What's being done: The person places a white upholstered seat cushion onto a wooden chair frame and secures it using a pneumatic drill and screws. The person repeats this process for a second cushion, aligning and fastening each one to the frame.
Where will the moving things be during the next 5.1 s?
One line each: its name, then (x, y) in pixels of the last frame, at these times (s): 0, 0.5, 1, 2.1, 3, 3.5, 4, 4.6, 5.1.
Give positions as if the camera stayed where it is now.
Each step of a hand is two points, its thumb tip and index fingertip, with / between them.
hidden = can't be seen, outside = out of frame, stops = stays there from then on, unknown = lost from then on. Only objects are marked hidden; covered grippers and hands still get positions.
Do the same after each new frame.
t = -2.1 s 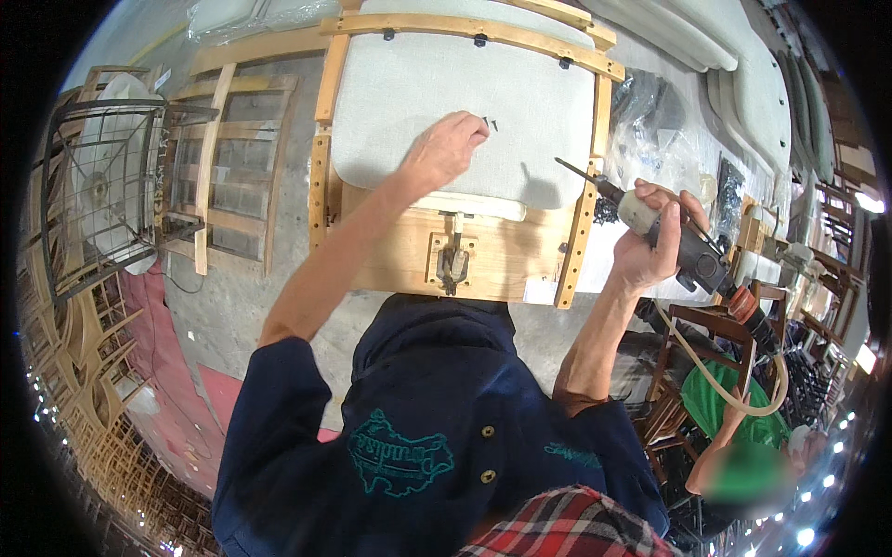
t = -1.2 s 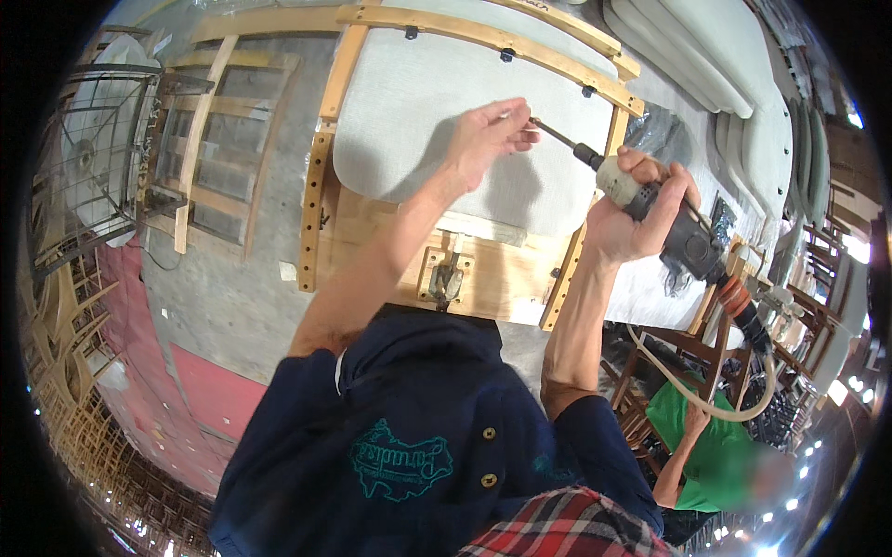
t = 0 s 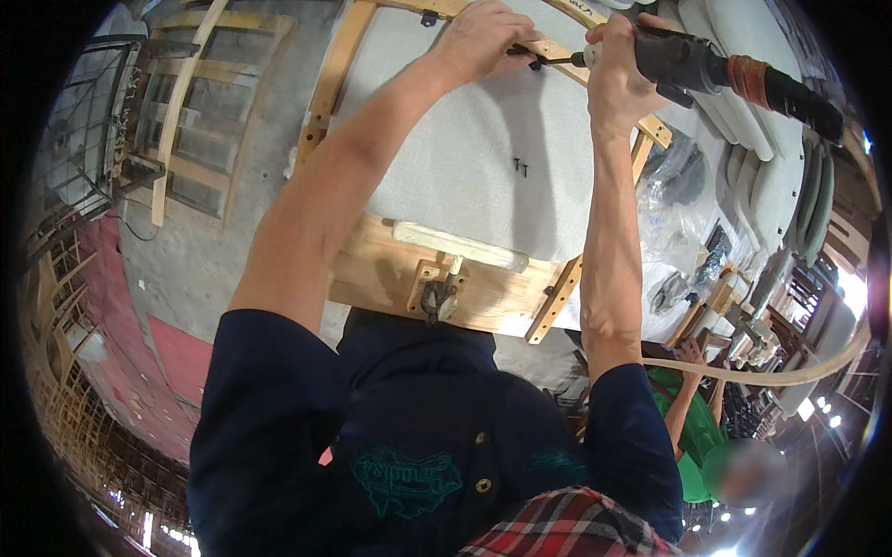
pneumatic drill: (679, 63) (699, 93) (688, 87) (672, 60) (656, 52) (663, 58) (675, 97) (695, 293) (691, 310)
small black screw: (516, 163) (516, 163) (516, 163) (516, 163) (516, 163) (516, 163) (516, 163) (553, 160) (584, 159)
left hand: (526, 60)/(530, 41) (527, 59)/(540, 40) (527, 64)/(540, 41) (531, 63)/(541, 44) (533, 61)/(539, 43) (527, 49)/(532, 42) (520, 72)/(528, 52) (520, 154)/(520, 150) (567, 145)/(570, 150)
right hand: (614, 25)/(610, 30) (634, 57)/(621, 42) (629, 55)/(616, 43) (605, 44)/(585, 36) (593, 26)/(579, 34) (595, 29)/(582, 36) (608, 65)/(597, 61) (689, 247)/(714, 238) (699, 281)/(723, 265)

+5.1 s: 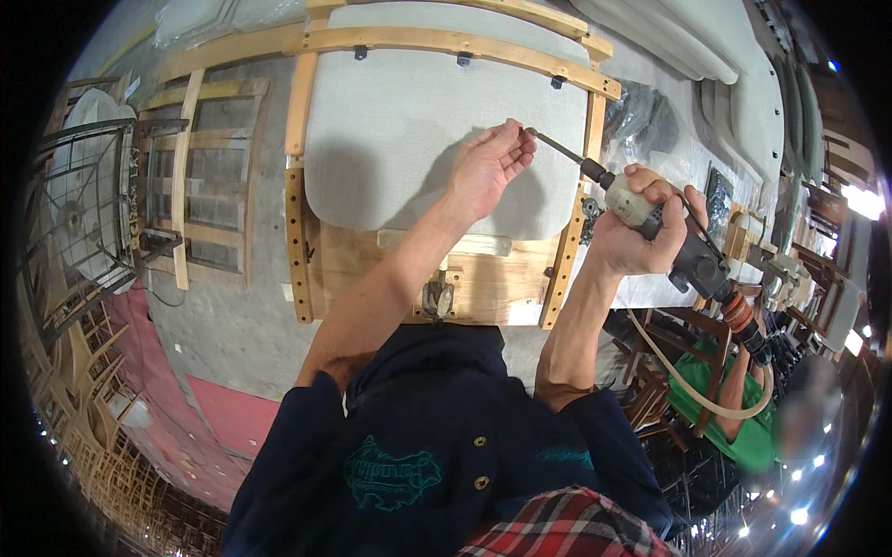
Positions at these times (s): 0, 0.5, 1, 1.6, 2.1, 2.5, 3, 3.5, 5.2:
pneumatic drill: (675, 241) (688, 247) (691, 244) (674, 149) (675, 108) (683, 143) (672, 133) (673, 129) (658, 79)
small black screw: (528, 130) (541, 130) (560, 127) (562, 77) (561, 77) (565, 78) (561, 76) (562, 76) (552, 75)
left hand: (512, 123)/(519, 128) (527, 117)/(540, 128) (554, 121)/(555, 127) (553, 92)/(554, 58) (552, 84)/(558, 61) (552, 84)/(561, 61) (550, 82)/(560, 61) (550, 82)/(561, 64) (547, 91)/(559, 68)
right hand: (672, 207)/(694, 184) (690, 218)/(708, 198) (691, 211)/(709, 196) (648, 105)/(671, 105) (629, 76)/(631, 66) (656, 104)/(677, 100) (639, 92)/(662, 88) (636, 90)/(662, 85) (606, 55)/(603, 61)

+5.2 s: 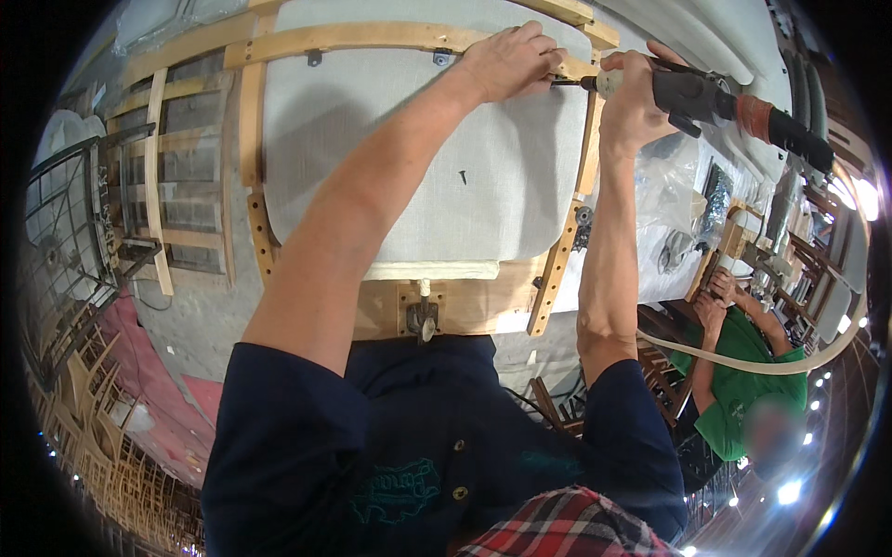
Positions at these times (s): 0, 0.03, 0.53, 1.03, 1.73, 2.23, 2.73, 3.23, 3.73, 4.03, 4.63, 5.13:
pneumatic drill: (683, 95) (682, 95) (678, 83) (677, 83) (689, 246) (622, 246) (585, 232) (472, 28) (437, 6) outside outside outside
small black screw: (463, 177) (463, 177) (463, 177) hidden hidden (386, 140) (377, 123) (270, 94) (269, 80) (269, 84) (268, 86) (262, 95)
left hand: (542, 81)/(557, 55) (542, 81)/(557, 55) (543, 77)/(563, 52) (471, 159)/(487, 153) (407, 119)/(428, 119) (370, 126)/(388, 125) (362, 114)/(378, 95) (329, 55)/(295, 26) (327, 52)/(311, 23) (325, 52)/(308, 23) (322, 48)/(308, 28) (321, 45)/(314, 23)
right hand: (622, 57)/(618, 65) (623, 56)/(618, 64) (627, 48)/(641, 41) (624, 49)/(632, 42) (673, 196)/(702, 165) (593, 194)/(624, 150) (538, 172)/(572, 124) (385, 5)/outside (361, 2)/(334, 5) (326, 0)/outside (310, 1)/(308, 11) outside

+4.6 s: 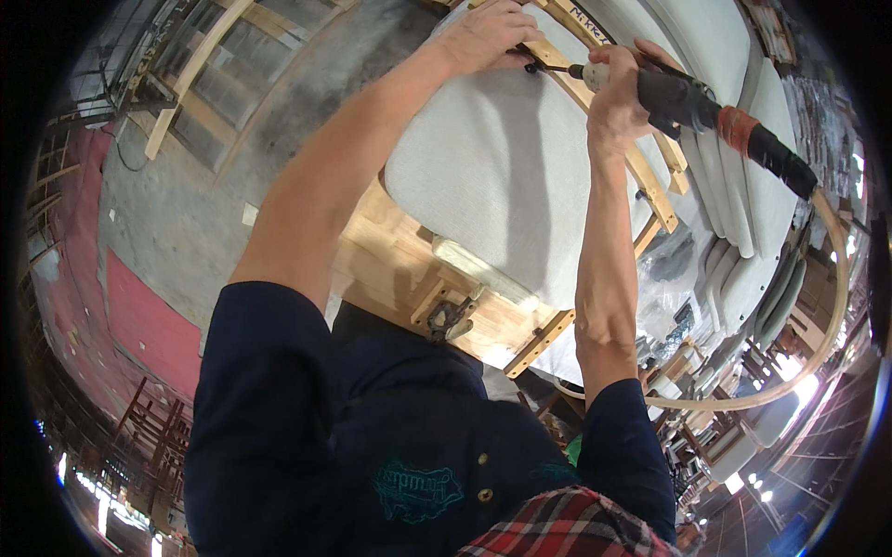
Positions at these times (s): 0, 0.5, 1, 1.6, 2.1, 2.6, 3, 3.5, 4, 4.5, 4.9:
pneumatic drill: (669, 97) (668, 95) (654, 83) (656, 66) (645, 58) (649, 62) (643, 57) (638, 55) (666, 112) (703, 319) (704, 290)
left hand: (529, 62)/(541, 41) (524, 56)/(541, 41) (529, 55)/(544, 41) (534, 59)/(563, 36) (537, 51)/(564, 35) (535, 40)/(561, 27) (537, 47)/(551, 27) (537, 47)/(554, 31) (523, 53)/(534, 34) (522, 60)/(531, 23) (514, 54)/(534, 22)
right hand: (612, 54)/(599, 54) (619, 49)/(635, 37) (608, 40)/(611, 37) (603, 31)/(613, 25) (591, 31)/(584, 39) (598, 30)/(607, 27) (593, 27)/(603, 23) (588, 26)/(596, 26) (611, 62)/(626, 56) (700, 277)/(713, 280) (698, 248)/(706, 253)

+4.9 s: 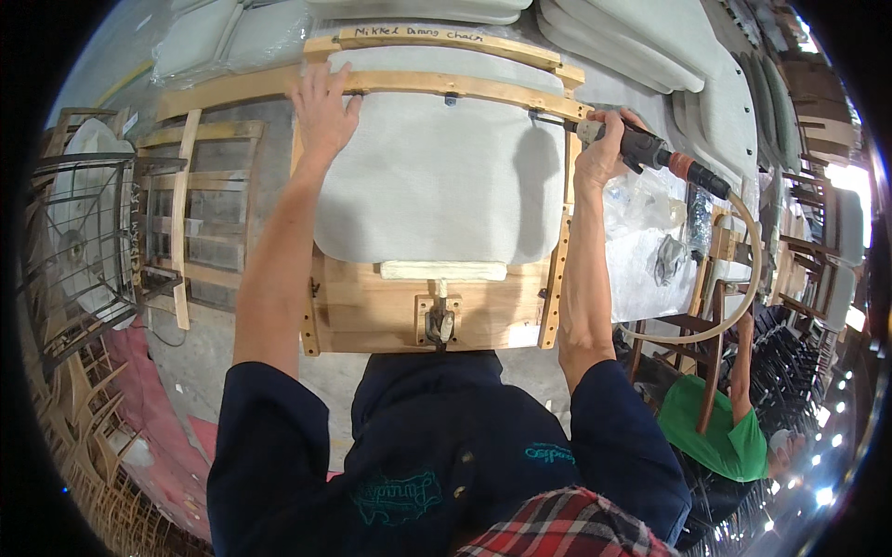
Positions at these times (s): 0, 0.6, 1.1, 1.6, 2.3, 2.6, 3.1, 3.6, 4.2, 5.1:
pneumatic drill: (638, 145) (631, 140) (617, 91) (647, 129) (647, 265) (637, 257) stops
white seat cushion: (443, 160) (443, 160) (443, 160) (443, 160) (443, 160) (443, 160) (443, 160) (438, 152) (441, 167) (422, 228)
left hand: (355, 96)/(346, 64) (356, 98)/(349, 65) (353, 98)/(348, 66) (368, 142)/(354, 111) (371, 271)/(346, 238) (362, 261)/(328, 240) (342, 233)/(325, 227) (336, 190)/(322, 198) (338, 181)/(337, 192) (310, 235)/(303, 240)
right hand: (610, 114)/(624, 111) (605, 111)/(618, 108) (582, 78)/(585, 74) (607, 98)/(621, 88) (623, 225)/(638, 222) (609, 223)/(625, 217) (448, 330)/(434, 320) (551, 196)/(544, 200) (552, 180)/(556, 196) (539, 262)/(553, 275)

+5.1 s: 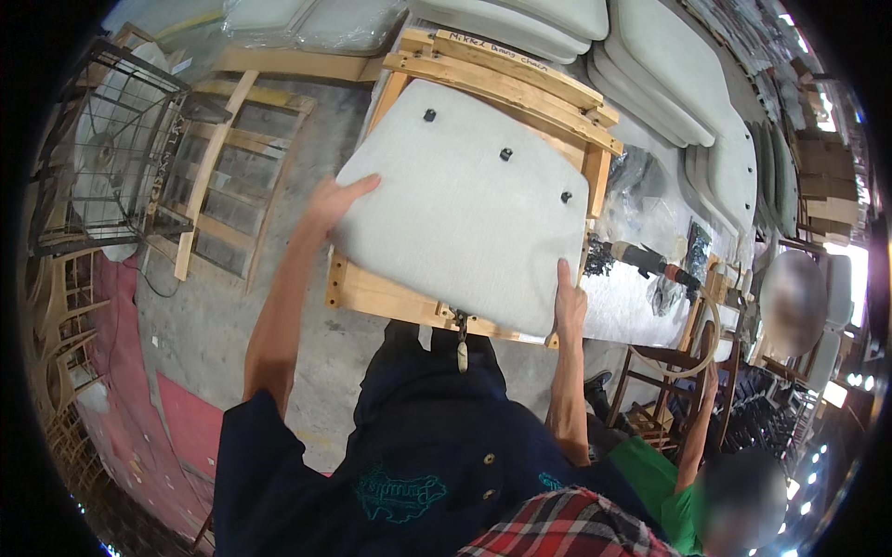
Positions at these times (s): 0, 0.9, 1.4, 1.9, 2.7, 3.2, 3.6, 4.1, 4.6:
white seat cushion: (467, 206) (689, 261) (856, 251) (738, 143) (751, 152) stops
right hand: (562, 258)/(570, 280) (756, 426)/(764, 359) (846, 314)/(850, 291) (725, 189)/(720, 185) (765, 234)/(766, 218) (682, 135)/(677, 130) (636, 52)/(643, 32) (655, 53)/(657, 34) (639, 81)/(639, 31)

